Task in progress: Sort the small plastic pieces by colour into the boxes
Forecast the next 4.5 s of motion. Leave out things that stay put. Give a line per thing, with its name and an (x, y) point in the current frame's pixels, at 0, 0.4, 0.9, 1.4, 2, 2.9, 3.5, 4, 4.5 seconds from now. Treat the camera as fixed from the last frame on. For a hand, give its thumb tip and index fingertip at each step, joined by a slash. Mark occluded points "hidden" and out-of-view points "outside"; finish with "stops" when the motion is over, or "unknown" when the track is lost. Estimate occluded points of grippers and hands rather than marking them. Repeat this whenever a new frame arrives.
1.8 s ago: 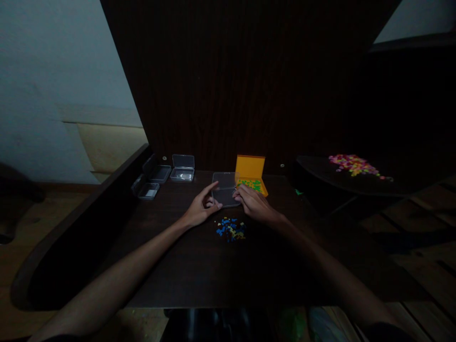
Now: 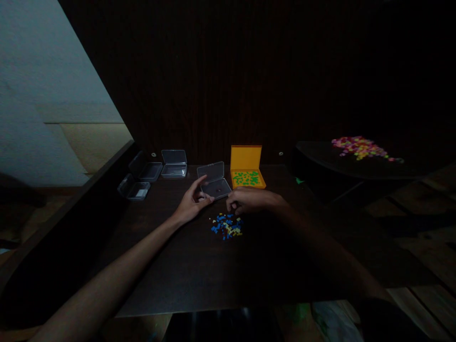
left hand: (215, 200)/(207, 176) (215, 200)/(208, 176) (215, 200)/(208, 175) (215, 200)/(208, 175) (214, 199)/(208, 176) (215, 200)/(209, 176) (215, 200)/(209, 177) (220, 206)/(216, 180) (219, 205)/(213, 178)
right hand: (238, 213)/(231, 214) (238, 215)/(234, 214) (237, 212)/(235, 215) (236, 210)/(234, 212) (238, 208)/(233, 213) (237, 212)/(234, 213) (237, 208)/(235, 212) (229, 192)/(228, 194) (233, 190)/(227, 187)

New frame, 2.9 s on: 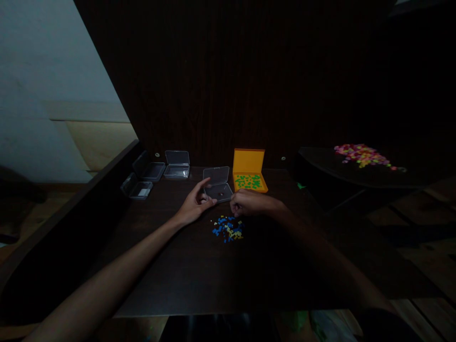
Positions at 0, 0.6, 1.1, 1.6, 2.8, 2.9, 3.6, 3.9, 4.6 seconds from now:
right hand: (238, 215)/(235, 216) (238, 211)/(236, 215) (230, 195)/(230, 196) (235, 192)/(229, 190) (233, 214)/(229, 215) (232, 214)/(229, 215) (238, 213)/(237, 215) stops

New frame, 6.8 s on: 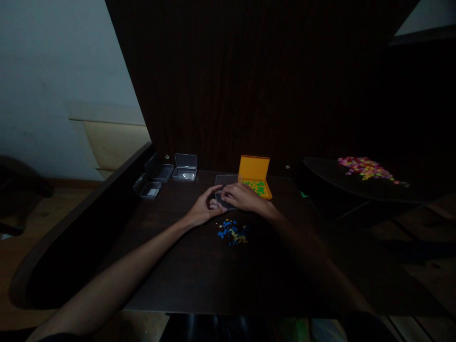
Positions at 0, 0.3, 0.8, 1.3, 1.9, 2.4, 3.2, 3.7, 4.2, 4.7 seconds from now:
right hand: (224, 198)/(222, 198) (226, 201)/(222, 200) (237, 215)/(231, 217) (234, 219)/(226, 220) (234, 200)/(229, 199) (229, 208)/(222, 210) (232, 211)/(224, 212) (230, 206)/(227, 207) (230, 197)/(229, 197) (229, 204)/(227, 200)

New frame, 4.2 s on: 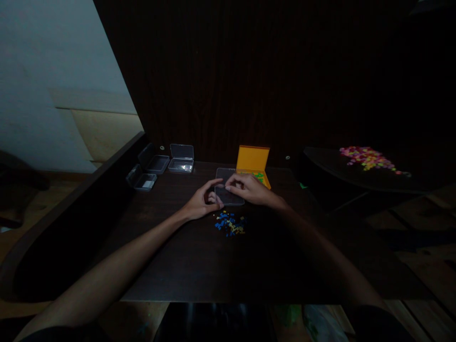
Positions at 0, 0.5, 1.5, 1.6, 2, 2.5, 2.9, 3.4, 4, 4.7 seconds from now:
left hand: (224, 208)/(223, 181) (224, 208)/(223, 181) (224, 208)/(223, 182) (224, 208)/(223, 182) (225, 207)/(223, 182) (224, 207)/(223, 182) (223, 203)/(220, 177) (220, 198)/(217, 175) stops
right hand: (227, 188)/(226, 188) (226, 195)/(224, 192) (226, 199)/(222, 198) (227, 199)/(221, 198) (229, 197)/(221, 195) (226, 199)/(222, 199) (223, 206)/(219, 207) (216, 220)/(214, 214) (223, 216)/(216, 218) (223, 217)/(220, 218)

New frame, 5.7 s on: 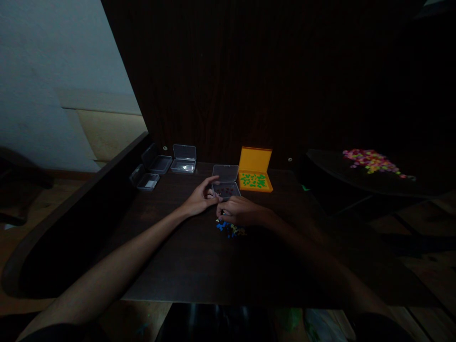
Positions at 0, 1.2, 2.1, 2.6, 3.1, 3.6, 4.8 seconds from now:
right hand: (221, 218)/(220, 219) (238, 193)/(235, 195) (236, 194)/(233, 194) (236, 196)/(233, 195) (229, 204)/(225, 203) (218, 217)/(214, 216) (238, 192)/(234, 192)

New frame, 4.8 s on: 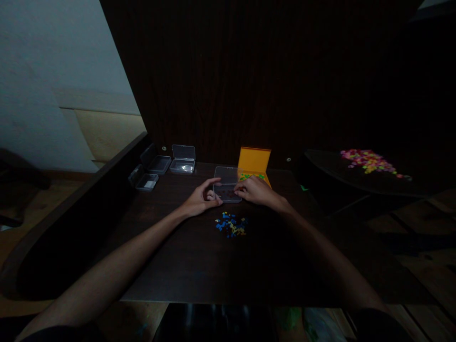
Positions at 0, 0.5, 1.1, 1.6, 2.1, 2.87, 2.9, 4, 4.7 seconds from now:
right hand: (238, 192)/(233, 192) (227, 223)/(225, 227) (222, 225)/(221, 222) (235, 188)/(233, 188) (227, 197)/(225, 197) (240, 194)/(237, 195) (241, 195)/(237, 196) (221, 224)/(215, 225) (223, 222)/(216, 222)

